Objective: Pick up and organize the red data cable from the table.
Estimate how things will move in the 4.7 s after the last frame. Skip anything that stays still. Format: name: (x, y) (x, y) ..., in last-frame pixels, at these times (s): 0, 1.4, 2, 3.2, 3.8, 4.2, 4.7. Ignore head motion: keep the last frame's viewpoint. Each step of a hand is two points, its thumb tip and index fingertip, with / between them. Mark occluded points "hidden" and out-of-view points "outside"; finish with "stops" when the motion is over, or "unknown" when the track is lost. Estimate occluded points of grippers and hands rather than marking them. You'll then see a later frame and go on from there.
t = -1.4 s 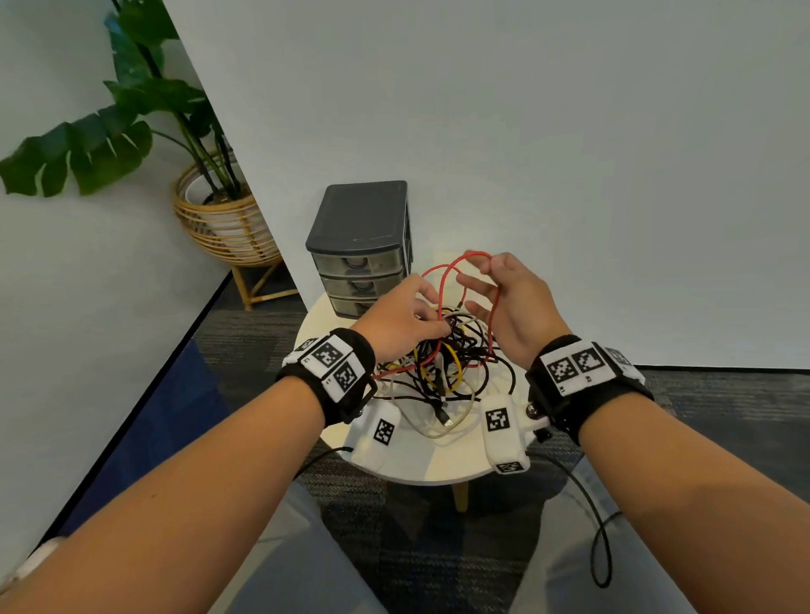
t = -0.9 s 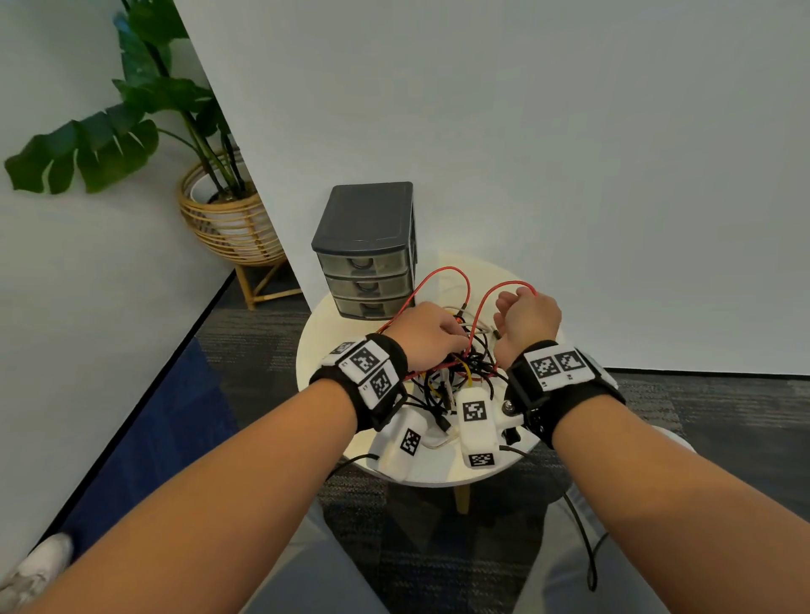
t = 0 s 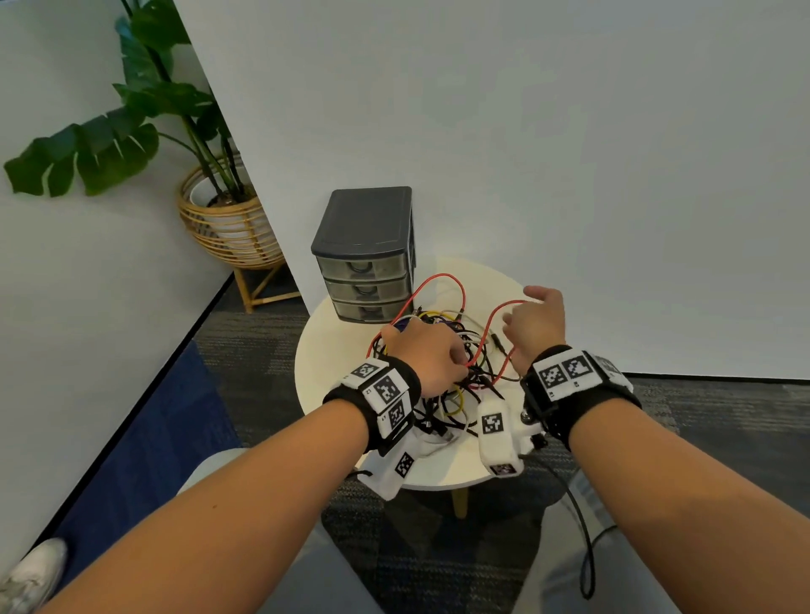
red data cable: (491, 317) (447, 306) (469, 302) (474, 259) (508, 279) (522, 378) (521, 404)
left hand: (469, 360)/(463, 367) (455, 319)/(447, 337) (444, 323)/(449, 344) (437, 334)/(440, 341) (433, 349)/(438, 346) (457, 353)/(449, 334) (449, 365)/(443, 343)
right hand: (524, 322)/(525, 290) (472, 329)/(454, 311) (504, 322)/(482, 308) (516, 228)/(498, 247) (527, 185)/(520, 205) (498, 310)/(487, 308) (506, 376)/(497, 354)

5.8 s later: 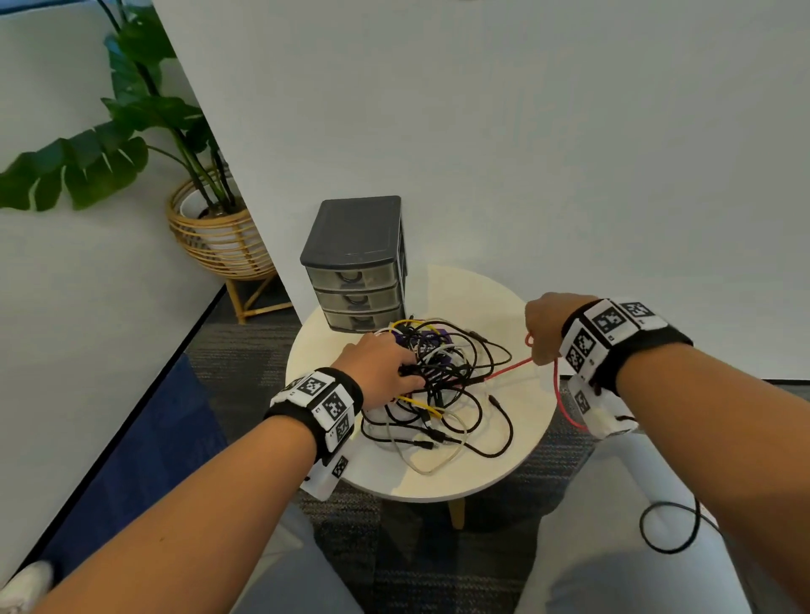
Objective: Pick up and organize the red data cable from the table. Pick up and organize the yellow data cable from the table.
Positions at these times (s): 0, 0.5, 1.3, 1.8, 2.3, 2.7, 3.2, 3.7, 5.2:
red data cable: (532, 360) (534, 300) (476, 291) (450, 253) (470, 236) (509, 209) (483, 279) (466, 279) (464, 294)
tangle of black and white cables: (437, 382) (435, 391) (425, 398) stops
left hand: (423, 380)/(413, 372) (414, 385)/(400, 389) (429, 278)/(451, 279) (426, 228)/(447, 220) (355, 199)/(383, 186) (406, 236)/(426, 235) (431, 285)/(426, 285) (430, 328)/(435, 317) (374, 376)/(374, 376)
right hand: (534, 350)/(546, 339) (528, 271)/(545, 268) (489, 246)/(482, 269) (433, 331)/(436, 268) (496, 245)/(492, 264) (551, 228)/(541, 224) (516, 290)/(518, 286) (492, 306)/(485, 267) (500, 348)/(496, 340)

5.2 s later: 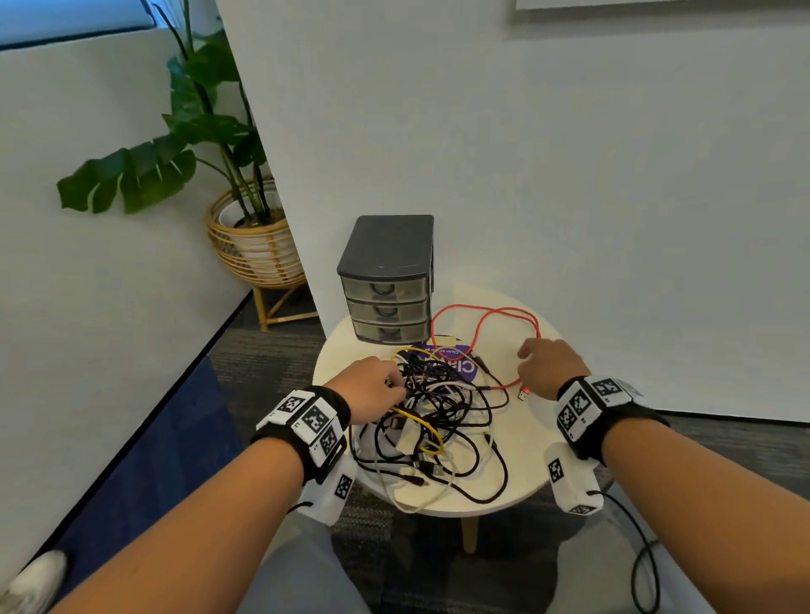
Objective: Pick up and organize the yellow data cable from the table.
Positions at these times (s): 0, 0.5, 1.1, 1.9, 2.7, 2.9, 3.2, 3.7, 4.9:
yellow data cable: (418, 419) (418, 419) (418, 419) (418, 419) (418, 419) (418, 419) (418, 419) (418, 419) (456, 378)
left hand: (402, 386)/(402, 387) (400, 382)/(402, 381) (417, 373)/(421, 369) (417, 382)/(426, 368) (436, 366)/(421, 387) (431, 371)/(431, 382) (418, 355)/(424, 365) (398, 373)/(406, 369) (408, 388)/(424, 384)
right hand: (526, 367)/(522, 359) (535, 358)/(537, 348) (478, 412)/(479, 405) (479, 400)/(483, 408) (474, 414)/(477, 419) (469, 414)/(477, 413) (467, 359)/(460, 362) (440, 365)/(433, 368) (431, 320)/(437, 340)

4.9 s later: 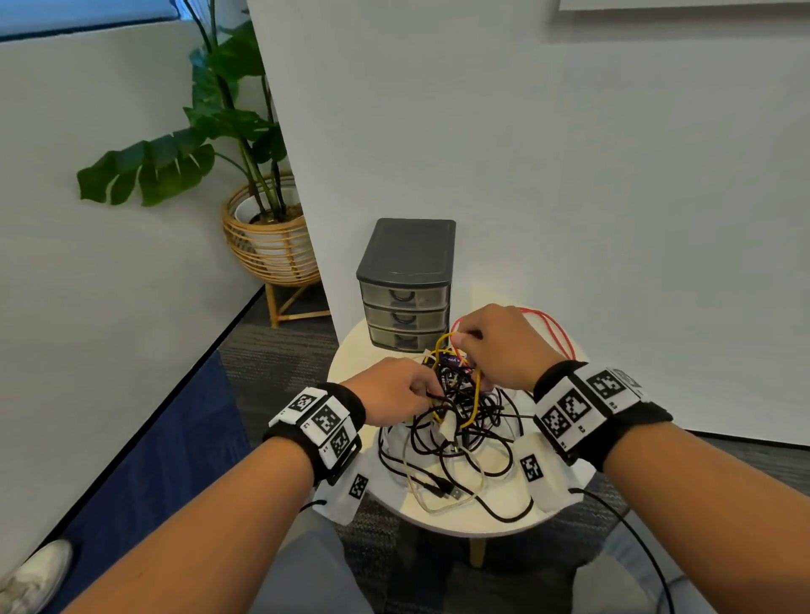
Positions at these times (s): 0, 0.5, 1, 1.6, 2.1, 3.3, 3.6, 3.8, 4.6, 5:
yellow data cable: (476, 392) (465, 446) (443, 382) (451, 414) (437, 405) (428, 364) (437, 368) (441, 354) (436, 378) (431, 369)
tangle of black and white cables: (452, 424) (449, 446) (446, 443) (452, 433) (449, 429) (434, 417) (439, 396) (445, 392) (443, 407) (444, 412)
left hand: (426, 401)/(442, 397) (442, 401)/(441, 402) (433, 435)/(441, 406) (443, 398)/(439, 383) (417, 398)/(423, 388) (417, 361)/(408, 367) (404, 367)/(419, 370) (407, 367)/(412, 368) (406, 363)/(430, 358) (421, 363)/(422, 351)
right hand: (454, 332)/(460, 354) (441, 406)/(429, 391) (444, 405)/(429, 401) (444, 390)/(435, 372) (426, 383)/(455, 409) (417, 372)/(426, 365) (438, 332)/(443, 355) (466, 328)/(458, 346) (431, 349)/(443, 352) (428, 339)/(428, 345)

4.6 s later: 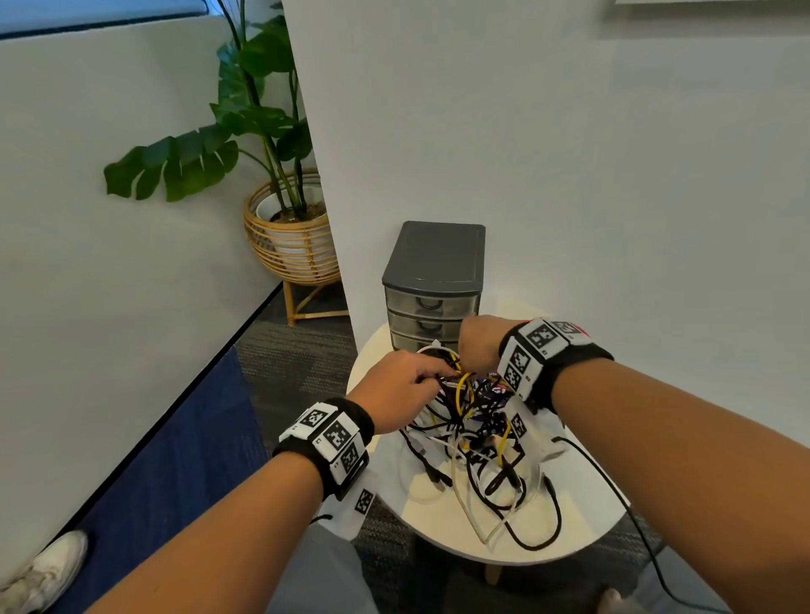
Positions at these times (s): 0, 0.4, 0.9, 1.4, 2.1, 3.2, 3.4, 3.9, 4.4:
yellow data cable: (461, 390) (458, 381) (470, 382) (471, 370) (472, 421) (511, 382) (510, 380) (476, 429) (575, 393)
tangle of black and white cables: (471, 424) (471, 429) (472, 422) (474, 422) (494, 438) (487, 420) (493, 419) (491, 422) (485, 421)
left hand: (434, 376)/(458, 372) (448, 376)/(449, 363) (441, 351)/(439, 363) (423, 352)/(441, 335) (468, 381)/(483, 360) (470, 363)/(469, 370) (480, 358)/(471, 369) (470, 348)/(467, 370) (460, 354)/(463, 369)
right hand: (459, 361)/(471, 365) (458, 353)/(459, 360) (460, 331)/(465, 350) (495, 309)/(490, 312) (487, 385)/(489, 393) (523, 352)/(528, 359) (529, 353)/(517, 334) (551, 329)/(526, 318) (599, 277)/(576, 295)

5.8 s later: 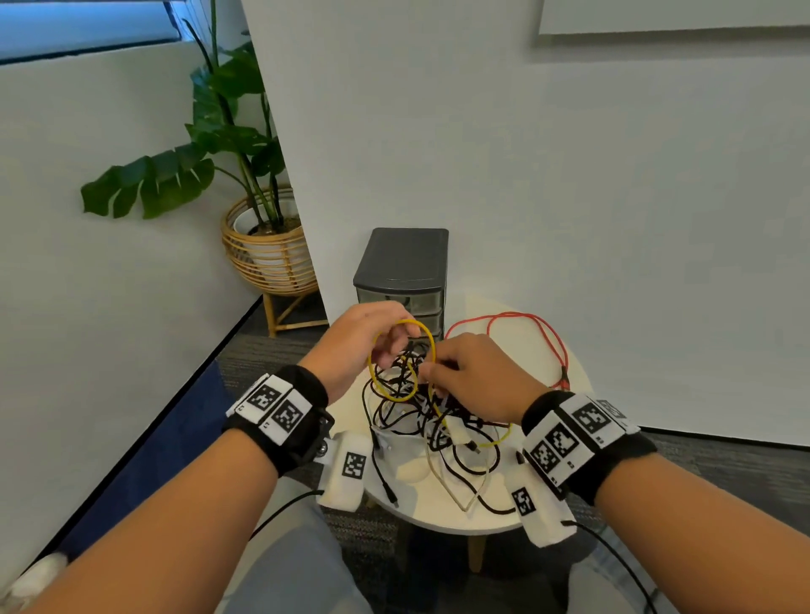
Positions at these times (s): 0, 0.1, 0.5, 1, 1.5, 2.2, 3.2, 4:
yellow data cable: (405, 361) (405, 350) (460, 388) (431, 374) (452, 293) (447, 303) (443, 392) (436, 397)
tangle of black and white cables: (424, 415) (431, 419) (445, 417) (433, 412) (440, 405) (440, 405) (450, 409) (438, 403)
left hand: (402, 304)/(418, 336) (392, 291)/(424, 337) (422, 323)/(436, 348) (420, 271)/(455, 288) (398, 249)/(406, 204) (385, 307)/(407, 315) (415, 367)/(412, 346) (416, 362)/(409, 347)
right hand: (420, 365)/(433, 389) (419, 349)/(424, 374) (456, 367)/(428, 362) (430, 374)/(444, 386) (449, 318)/(440, 346) (499, 283)/(483, 323) (427, 343)/(420, 346) (420, 349)/(411, 348)

